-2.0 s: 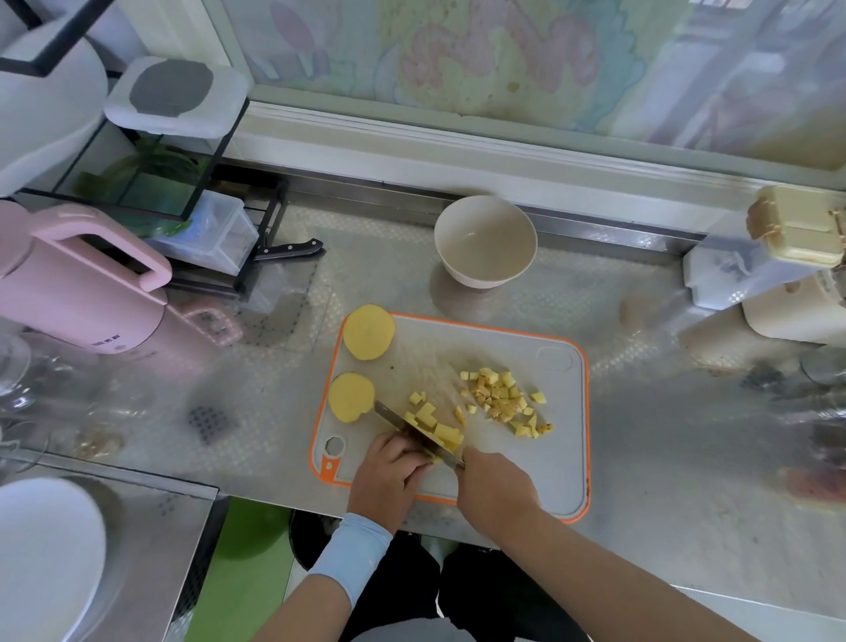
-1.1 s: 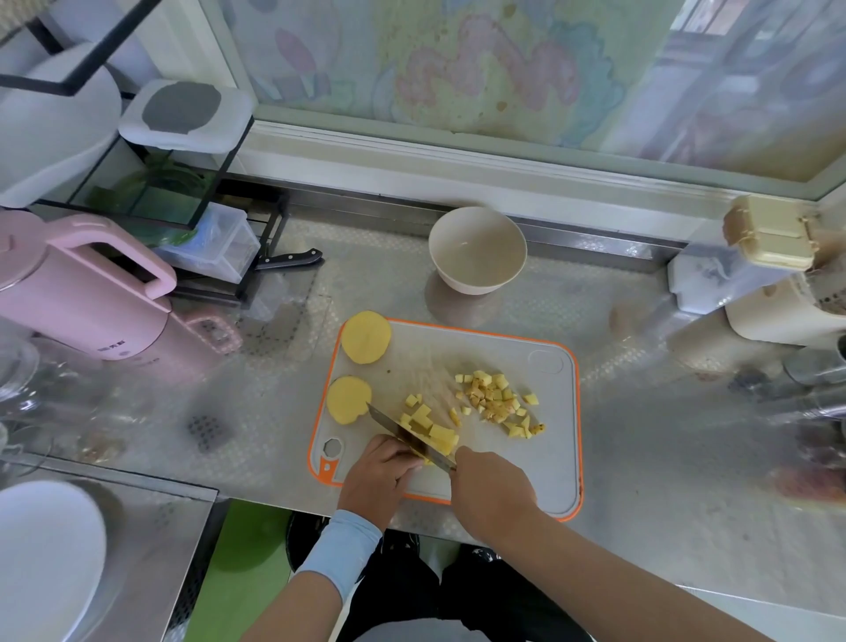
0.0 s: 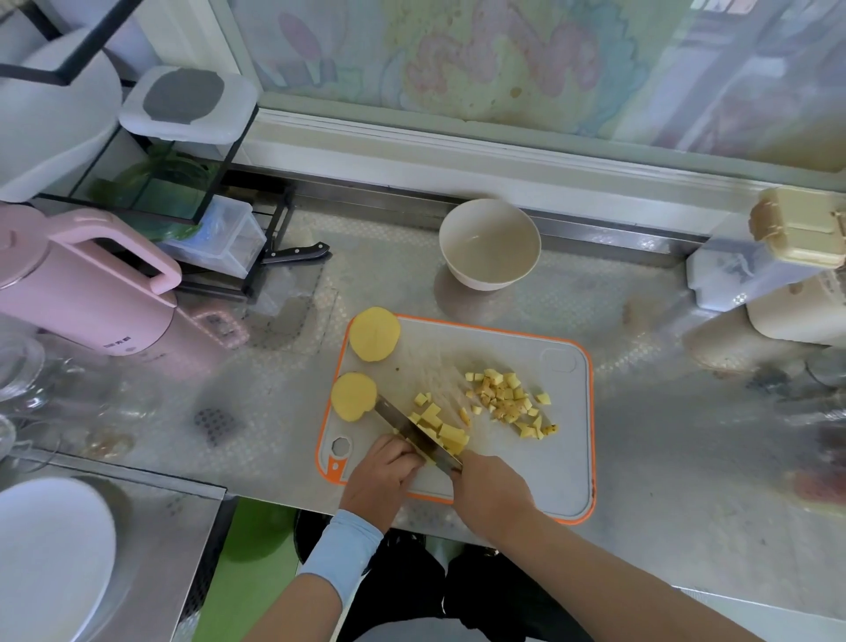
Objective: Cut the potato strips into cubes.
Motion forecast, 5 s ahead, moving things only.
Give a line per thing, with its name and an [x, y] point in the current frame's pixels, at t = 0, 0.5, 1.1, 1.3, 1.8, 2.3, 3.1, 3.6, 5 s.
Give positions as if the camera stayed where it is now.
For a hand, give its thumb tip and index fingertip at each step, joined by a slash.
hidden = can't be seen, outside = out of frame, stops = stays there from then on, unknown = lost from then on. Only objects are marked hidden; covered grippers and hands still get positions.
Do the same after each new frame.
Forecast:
steel cleaver with black handle: [422, 438] [425, 442] [421, 450] [418, 448] [422, 440] [462, 412] [478, 439] [484, 437] [429, 432]
bunch of potato strips and cubes: [439, 428] [438, 427] [438, 430] [438, 429] [442, 426] [450, 423] [470, 419] [480, 402] [470, 414]
left hand: [419, 458]/[421, 463] [414, 460]/[420, 464] [414, 460]/[419, 464] [413, 461]/[420, 463] [417, 458]/[421, 462] [396, 429]/[397, 412] [455, 405]/[456, 388] [482, 408]/[488, 394] [383, 398]/[396, 386]
right hand: [456, 470]/[460, 473] [466, 470]/[470, 474] [470, 494]/[466, 480] [470, 492]/[464, 478] [462, 470]/[468, 480] [496, 444]/[506, 461] [505, 442]/[506, 441] [525, 442]/[518, 439] [450, 456]/[454, 473]

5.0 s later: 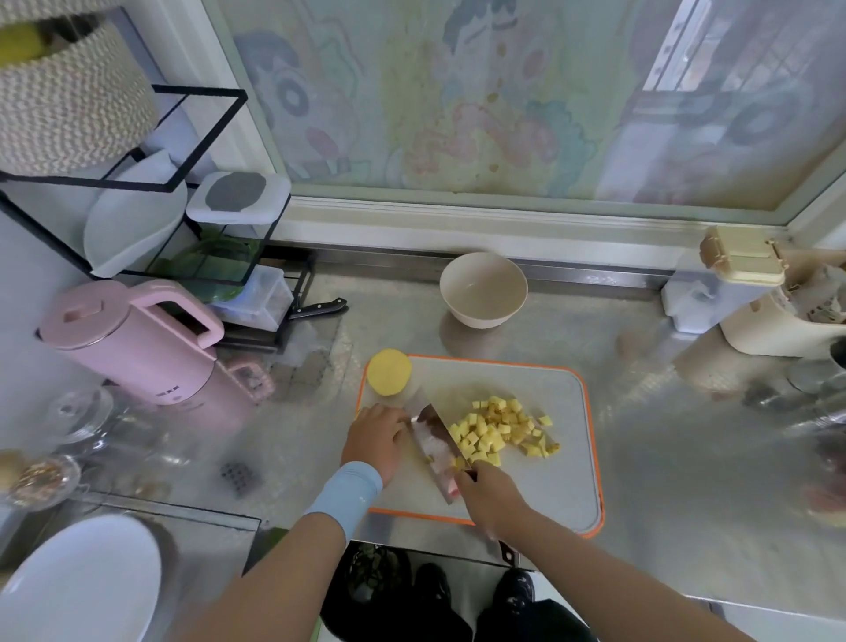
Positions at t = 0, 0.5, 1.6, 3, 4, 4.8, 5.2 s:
steel cleaver with black handle: [440, 453] [468, 416] [475, 422] [461, 399] [464, 408] [437, 434] [435, 430]
potato half: hidden hidden [407, 420] [434, 458] [434, 453] stops
bunch of potato strips and cubes: [477, 437] [499, 411] stops
left hand: [398, 425]/[409, 414] [394, 436]/[402, 404] [403, 413]/[404, 391] [455, 420]/[462, 412] [433, 467]/[436, 442] [432, 468]/[436, 459] [435, 464]/[437, 454]
right hand: [461, 473]/[465, 490] [493, 445]/[501, 456] [502, 448]/[507, 462] [490, 434]/[489, 452] [495, 438]/[494, 453] [483, 459]/[477, 461] [484, 461]/[476, 460]

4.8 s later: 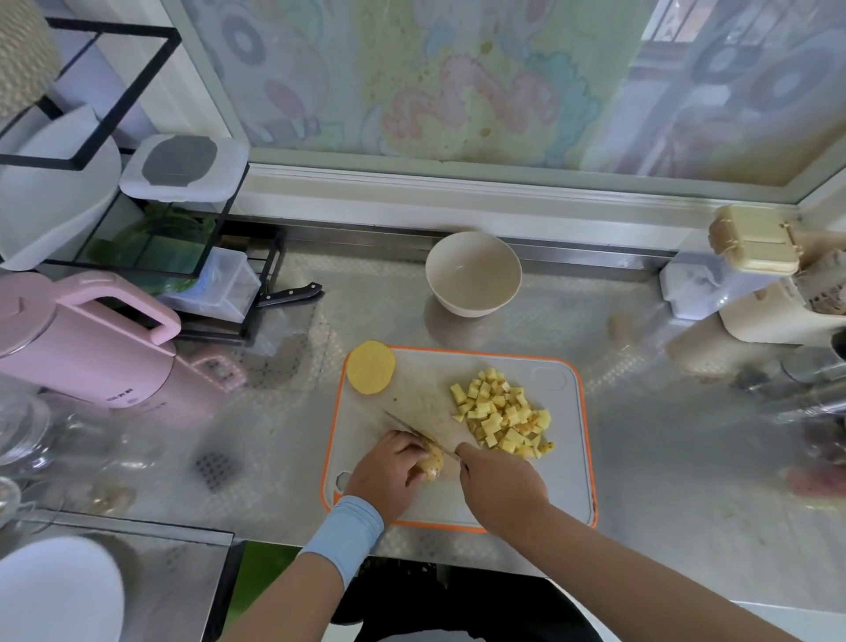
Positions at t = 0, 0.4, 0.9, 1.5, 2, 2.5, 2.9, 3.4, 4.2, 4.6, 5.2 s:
steel cleaver with black handle: [426, 438] [423, 432] [420, 431] [421, 446] [416, 440] [413, 441] [410, 446] [415, 447] [412, 448] [411, 446] [407, 458]
right hand: [476, 465]/[469, 467] [477, 465]/[468, 464] [469, 462]/[467, 465] [478, 478]/[474, 479] [471, 471]/[463, 470] [463, 468]/[462, 472] [463, 473]/[462, 473] [473, 481]/[466, 478] [461, 481]/[457, 482] [462, 476]/[460, 478] [466, 491]/[454, 482]

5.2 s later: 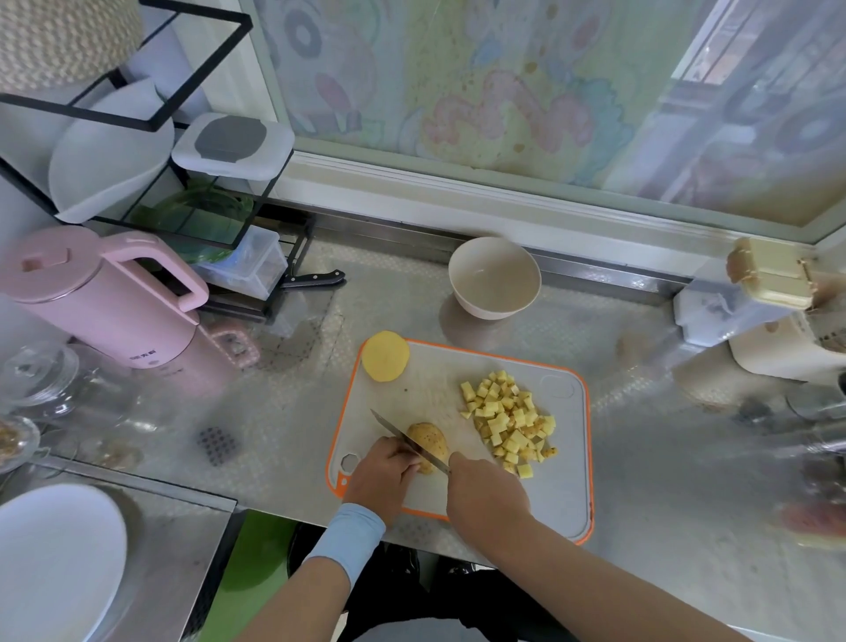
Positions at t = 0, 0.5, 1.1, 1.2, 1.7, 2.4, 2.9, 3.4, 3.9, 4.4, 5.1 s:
steel cleaver with black handle: [414, 445] [413, 442] [412, 443] [411, 441] [408, 449] [410, 446] [435, 415] [455, 416] [440, 424] [441, 444] [424, 426]
left hand: [415, 461]/[417, 464] [414, 460]/[418, 463] [411, 461]/[412, 464] [410, 462]/[411, 464] [410, 461]/[412, 467] [408, 459]/[411, 464] [409, 464]/[410, 454] [428, 461]/[423, 424] [414, 451]/[407, 430] [419, 472]/[426, 460] [419, 469]/[427, 459]
right hand: [469, 482]/[458, 473] [459, 483]/[452, 480] [455, 479]/[451, 479] [455, 477]/[450, 475] [459, 495]/[451, 479] [454, 483]/[450, 485] [471, 445]/[476, 460] [487, 443]/[490, 457] [477, 449]/[480, 463] [474, 459]/[469, 460] [471, 462]/[467, 465]

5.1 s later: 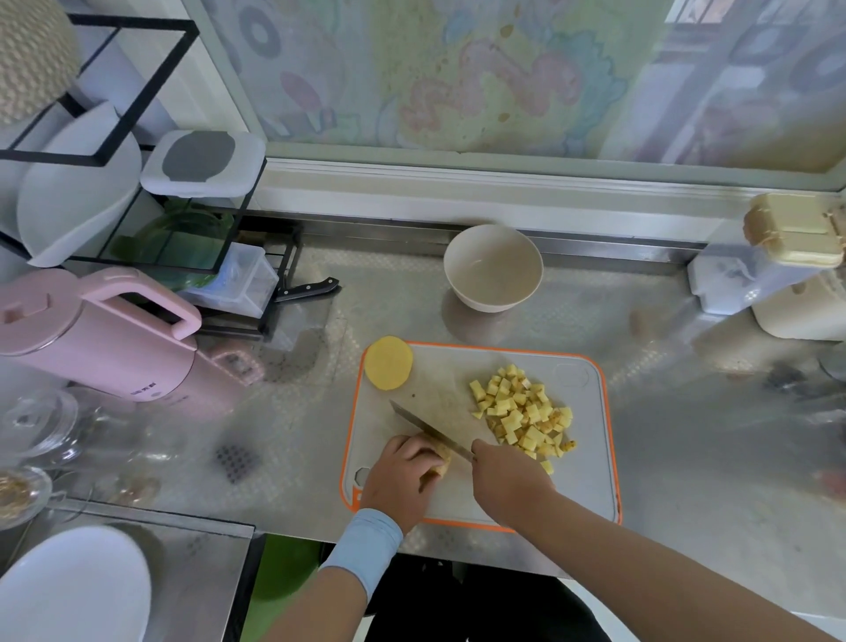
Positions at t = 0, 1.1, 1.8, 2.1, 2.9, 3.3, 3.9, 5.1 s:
steel cleaver with black handle: [435, 433] [434, 442] [432, 441] [429, 437] [424, 444] [425, 444] [416, 450] [408, 447]
left hand: [434, 478]/[441, 466] [434, 479]/[442, 467] [433, 476]/[435, 469] [433, 477]/[435, 469] [434, 473]/[434, 470] [427, 481]/[430, 475] [429, 482]/[429, 476] [421, 484]/[423, 477]
right hand: [487, 465]/[483, 470] [494, 478]/[487, 477] [481, 469]/[480, 476] [482, 467]/[478, 470] [473, 476]/[471, 479] [473, 473]/[471, 479] [474, 484]/[467, 481] [458, 477]/[455, 480]

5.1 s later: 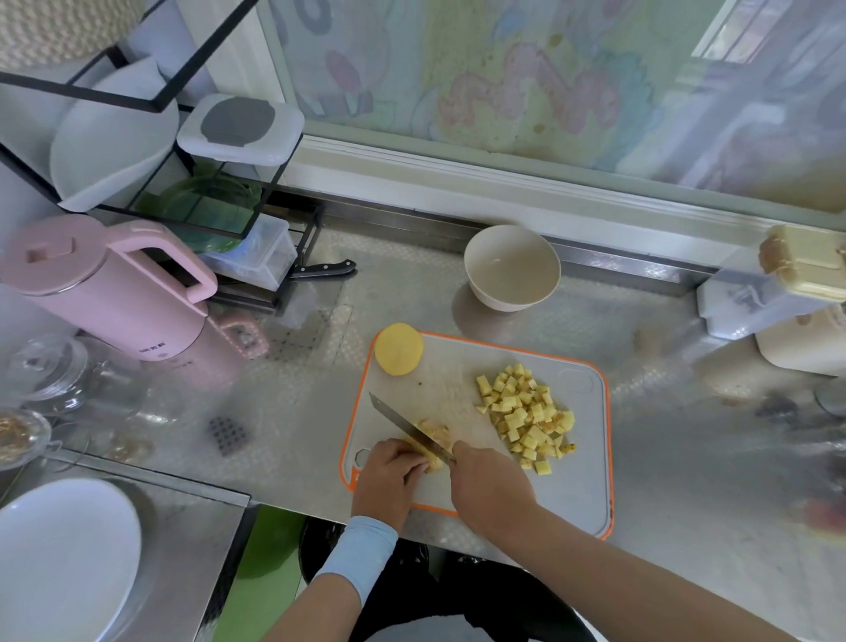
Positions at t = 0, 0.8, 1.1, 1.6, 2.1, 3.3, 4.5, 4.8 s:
steel cleaver with black handle: [415, 432] [414, 439] [415, 440] [414, 435] [417, 438] [486, 435] [468, 432] [475, 431]
potato half: [431, 443] [432, 441] [431, 444] [431, 442] [432, 443] [465, 410] [432, 451] [432, 456]
left hand: [421, 470]/[424, 463] [417, 466]/[422, 461] [412, 464]/[420, 459] [416, 471]/[421, 469] [416, 460]/[413, 453] [465, 411]/[477, 400] [389, 427]/[437, 401] [379, 429]/[415, 395]
right hand: [461, 466]/[459, 468] [463, 481]/[455, 475] [457, 472]/[455, 474] [457, 470]/[458, 475] [459, 473]/[462, 477] [549, 446]/[530, 432] [546, 437]/[527, 426] [545, 441]/[536, 437]

